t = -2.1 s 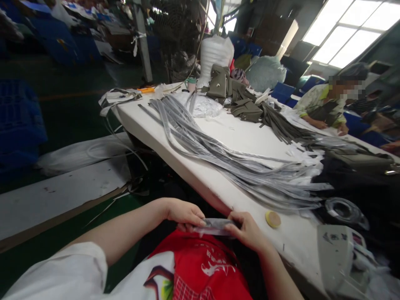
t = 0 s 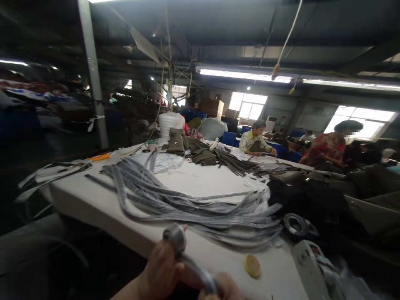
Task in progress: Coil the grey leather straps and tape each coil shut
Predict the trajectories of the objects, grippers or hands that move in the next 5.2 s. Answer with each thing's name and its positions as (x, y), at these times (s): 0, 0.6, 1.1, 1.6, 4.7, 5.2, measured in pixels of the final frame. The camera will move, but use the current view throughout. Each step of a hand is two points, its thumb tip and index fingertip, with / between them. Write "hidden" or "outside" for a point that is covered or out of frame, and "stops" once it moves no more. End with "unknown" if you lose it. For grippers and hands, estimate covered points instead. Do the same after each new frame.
grey leather strap: (181, 250) (182, 251) (190, 250) (179, 221) outside outside
white paper strip: hidden hidden hidden hidden (344, 262) outside
left hand: (186, 263)/(189, 243) (177, 225)/(192, 221) (187, 227)/(192, 269) (171, 201)/(187, 220) outside outside
right hand: (198, 285)/outside outside (214, 252)/(210, 247) (197, 265)/(193, 263) outside/(377, 296) outside

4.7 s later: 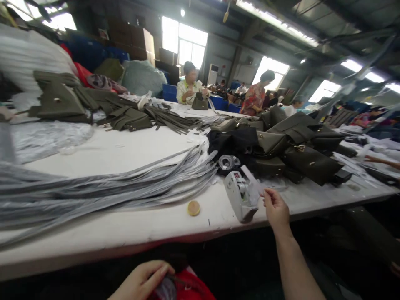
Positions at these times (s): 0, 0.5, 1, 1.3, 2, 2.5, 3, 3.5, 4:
grey leather strap: (166, 289) outside outside outside outside outside (152, 269) (160, 267) (154, 257)
white paper strip: (251, 178) outside outside (152, 299) (142, 295) (131, 299) (147, 271) (155, 273) (155, 261)
left hand: (172, 262)/(174, 274) (157, 269)/(166, 279) (146, 287)/outside (149, 299)/outside (141, 296)/outside outside/(139, 299) (150, 266)/(155, 264) (160, 269)/(163, 265) (159, 260)/(162, 250)
right hand: (265, 192)/(264, 190) (177, 299)/outside (147, 288)/(158, 283) (152, 268)/(161, 278) (142, 290)/outside outside/(126, 296) (252, 195)/(250, 195) (258, 211)/(257, 214) (235, 222)/(235, 225)

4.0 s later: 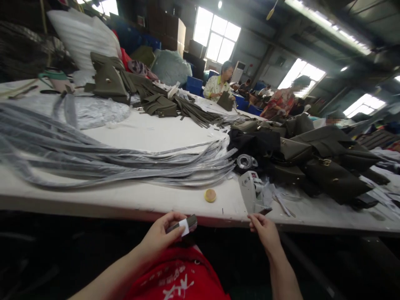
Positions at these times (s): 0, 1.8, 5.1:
grey leather strap: (183, 225) (254, 177) hidden
white paper strip: (184, 227) (249, 176) hidden
black fabric bag: (255, 146) (255, 146) (267, 150)
right hand: (249, 216)/(247, 219) (244, 182)/(250, 178) (288, 132)/(295, 133)

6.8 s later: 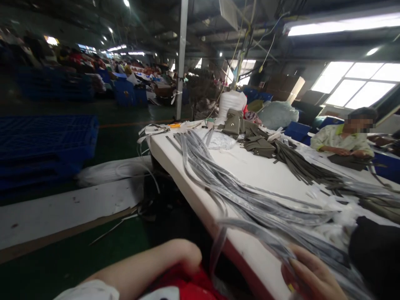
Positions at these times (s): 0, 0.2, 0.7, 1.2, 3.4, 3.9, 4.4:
grey leather strap: (253, 232) (263, 244) (268, 277) (260, 269) hidden (252, 231) (252, 224)
left hand: (214, 264)/(203, 257) (214, 213)/(214, 219) (224, 250)/(215, 256) (207, 234)/(207, 236) unknown
right hand: (290, 262)/(282, 265) (294, 276)/(289, 285) outside outside/(297, 296) unknown

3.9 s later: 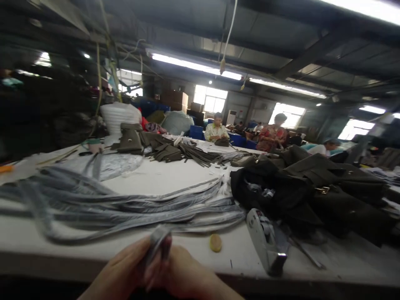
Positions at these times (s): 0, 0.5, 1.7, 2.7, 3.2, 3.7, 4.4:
grey leather strap: (159, 248) (160, 239) (166, 257) hidden hidden outside outside
white paper strip: hidden hidden hidden (299, 240) (281, 247) (254, 257) (181, 295)
left hand: (148, 237)/(162, 235) (144, 230)/(149, 262) (153, 240)/(169, 248) unknown
right hand: (152, 279)/(144, 270) (179, 232)/(177, 232) (169, 258)/(165, 268) (304, 244)/(302, 244) (298, 239)/(297, 240) (267, 266)/(266, 271) (187, 280)/(188, 288)

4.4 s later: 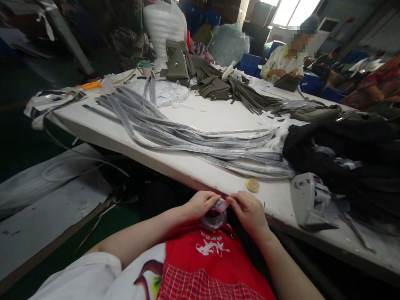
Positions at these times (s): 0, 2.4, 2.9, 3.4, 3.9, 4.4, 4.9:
grey leather strap: (214, 217) hidden hidden (254, 207) (237, 194) (235, 187) (237, 196)
white paper strip: (222, 205) hidden hidden (252, 210) (239, 196) (236, 189) hidden
right hand: (228, 199)/(227, 203) (336, 211)/(326, 216) (340, 235)/(332, 239) (304, 221)/(298, 225) (247, 202)/(242, 207) (236, 197)/(234, 200) (231, 193)/(232, 202)

